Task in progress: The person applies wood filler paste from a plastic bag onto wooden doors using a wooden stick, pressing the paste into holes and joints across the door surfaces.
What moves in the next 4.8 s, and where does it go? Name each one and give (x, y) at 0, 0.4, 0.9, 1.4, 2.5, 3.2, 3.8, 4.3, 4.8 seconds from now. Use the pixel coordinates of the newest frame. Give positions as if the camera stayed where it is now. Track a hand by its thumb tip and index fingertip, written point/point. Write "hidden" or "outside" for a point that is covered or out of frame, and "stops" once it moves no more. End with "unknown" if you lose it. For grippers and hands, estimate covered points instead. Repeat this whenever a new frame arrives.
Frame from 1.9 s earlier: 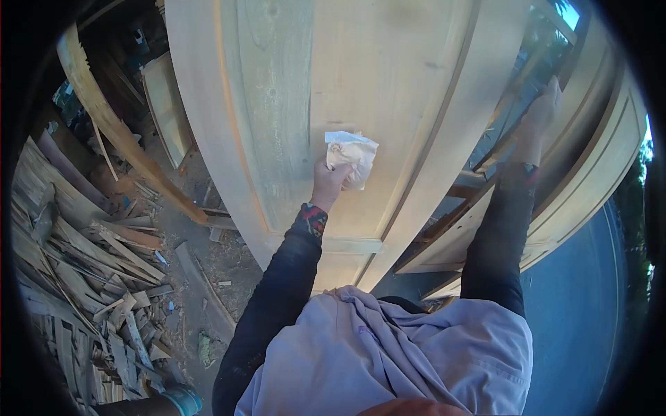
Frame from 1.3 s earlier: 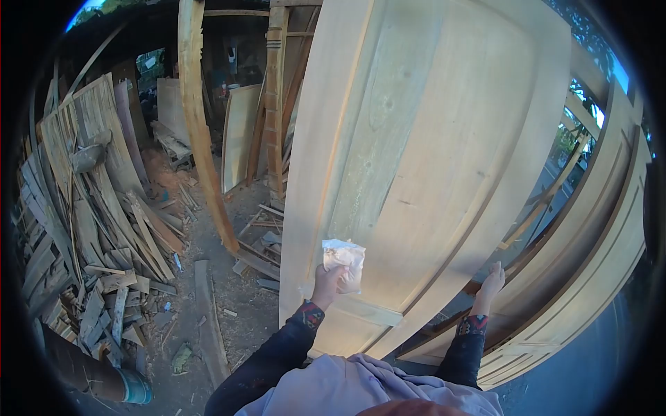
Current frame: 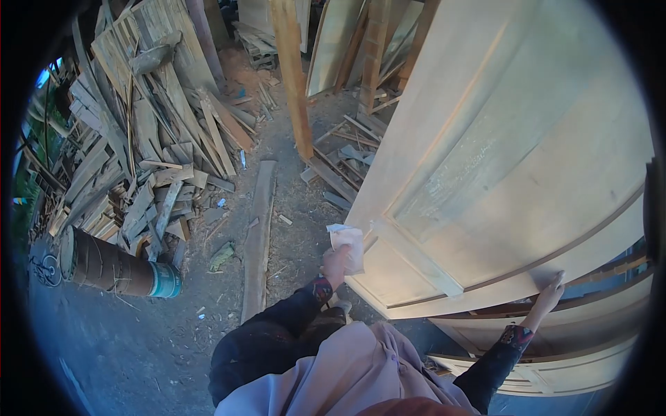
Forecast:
plastic bag of wood filler: (348, 248) (366, 282) (336, 337) (312, 351) (289, 357) (287, 364) (221, 343) (211, 257) (182, 215)
left hand: (348, 246)/(350, 244) (366, 281)/(368, 277) (336, 338)/(339, 333) (310, 353)/(314, 346) (288, 358)/(292, 351) (286, 366)/(290, 360) (218, 341)/(222, 336) (205, 258)/(210, 254) (177, 214)/(181, 211)
right hand: (563, 270)/(556, 278) (510, 342)/(509, 343) outside (392, 414)/outside (389, 414)/(385, 415) outside outside (337, 359)/(337, 358) (304, 224)/(309, 228)

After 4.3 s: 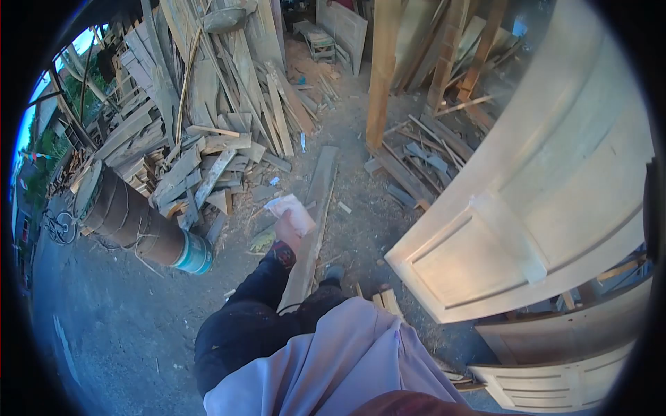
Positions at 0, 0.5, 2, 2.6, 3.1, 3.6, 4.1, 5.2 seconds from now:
plastic bag of wood filler: (292, 212) (256, 161) (230, 86) (242, 86) (263, 75) (258, 75) (266, 69) (291, 95)
left hand: (286, 211)/(291, 209) (251, 160)/(255, 158) (228, 84)/(233, 84) (238, 84)/(242, 85) (260, 73)/(264, 73) (254, 73)/(258, 73) (263, 66)/(266, 66) (291, 88)/(296, 91)
right hand: (409, 354)/(408, 354) (409, 190)/(411, 196) (353, 181)/(355, 181) (363, 168)/(362, 165) (388, 153)/(387, 152) (375, 168)/(376, 169) (387, 163)/(386, 161) (291, 244)/(287, 251)

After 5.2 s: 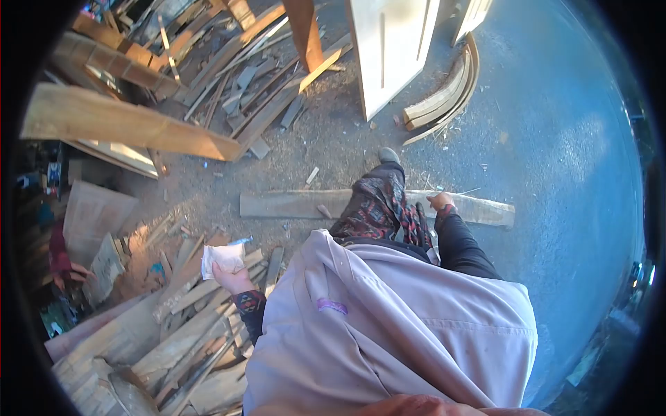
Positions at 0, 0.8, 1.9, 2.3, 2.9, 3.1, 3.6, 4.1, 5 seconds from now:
plastic bag of wood filler: (224, 259) (375, 41) (446, 39) (512, 82) (542, 82) (551, 77) (559, 63) (561, 50) outside
left hand: (213, 261)/(214, 252) (372, 34)/(369, 36) (447, 34)/(448, 40) (514, 76)/(512, 79) (543, 77)/(541, 79) (551, 72)/(549, 74) (559, 59)/(557, 59) (561, 47)/(559, 45) outside
right hand: (428, 199)/(433, 203) (469, 129)/(469, 135) (415, 233)/(419, 230) (486, 238)/(484, 239) (541, 175)/(542, 174) (550, 169)/(550, 170) (568, 150)/(568, 151) (575, 70)/(574, 70) outside

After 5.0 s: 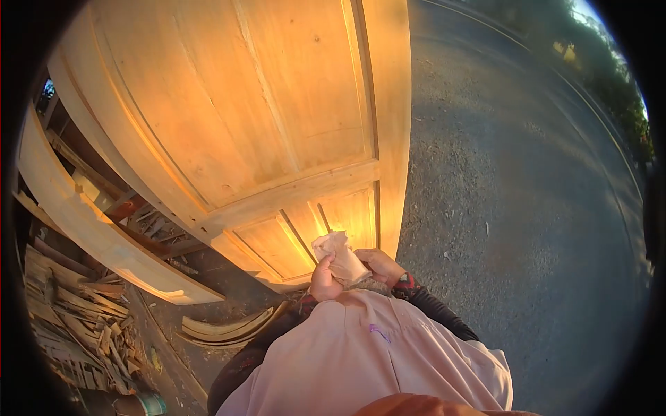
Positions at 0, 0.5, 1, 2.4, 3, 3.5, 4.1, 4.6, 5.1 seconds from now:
plastic bag of wood filler: (340, 257) (374, 223) (323, 216) (339, 206) (341, 208) (354, 211) (349, 211) (231, 196) (135, 167)
thin wooden stick: hidden hidden (365, 153) (354, 167) (351, 186) (361, 193) (355, 197) (286, 150) (217, 107)
left hand: (333, 254)/(343, 247) (365, 220)/(367, 212) (314, 213)/(323, 205) (341, 203)/(342, 204) (334, 201)/(336, 195) (347, 197)/(349, 195) (344, 199)/(338, 210) (220, 191)/(228, 194) (122, 171)/(124, 165)
right hand: (356, 253)/(347, 257) (381, 215)/(374, 219) (365, 165)/(364, 168) (341, 193)/(339, 194) (363, 186)/(351, 179) (376, 195)/(365, 188) (361, 195)/(355, 200) (290, 149)/(284, 149) (220, 113)/(219, 103)

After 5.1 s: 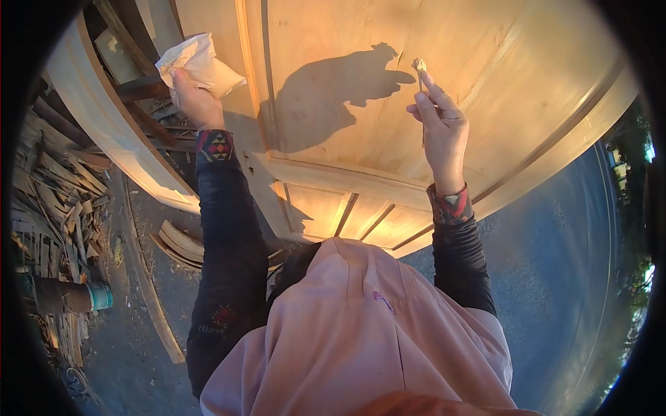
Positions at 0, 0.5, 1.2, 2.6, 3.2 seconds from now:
thin wooden stick: (420, 81) (401, 65) (403, 68) (414, 80) (399, 66)
left hand: (174, 71)/(179, 58) (180, 55)/(192, 47) stops
right hand: (422, 95)/(423, 76) (400, 89)/(401, 65) (407, 83)/(407, 70) (411, 97)/(417, 78) (400, 102)/(398, 66)

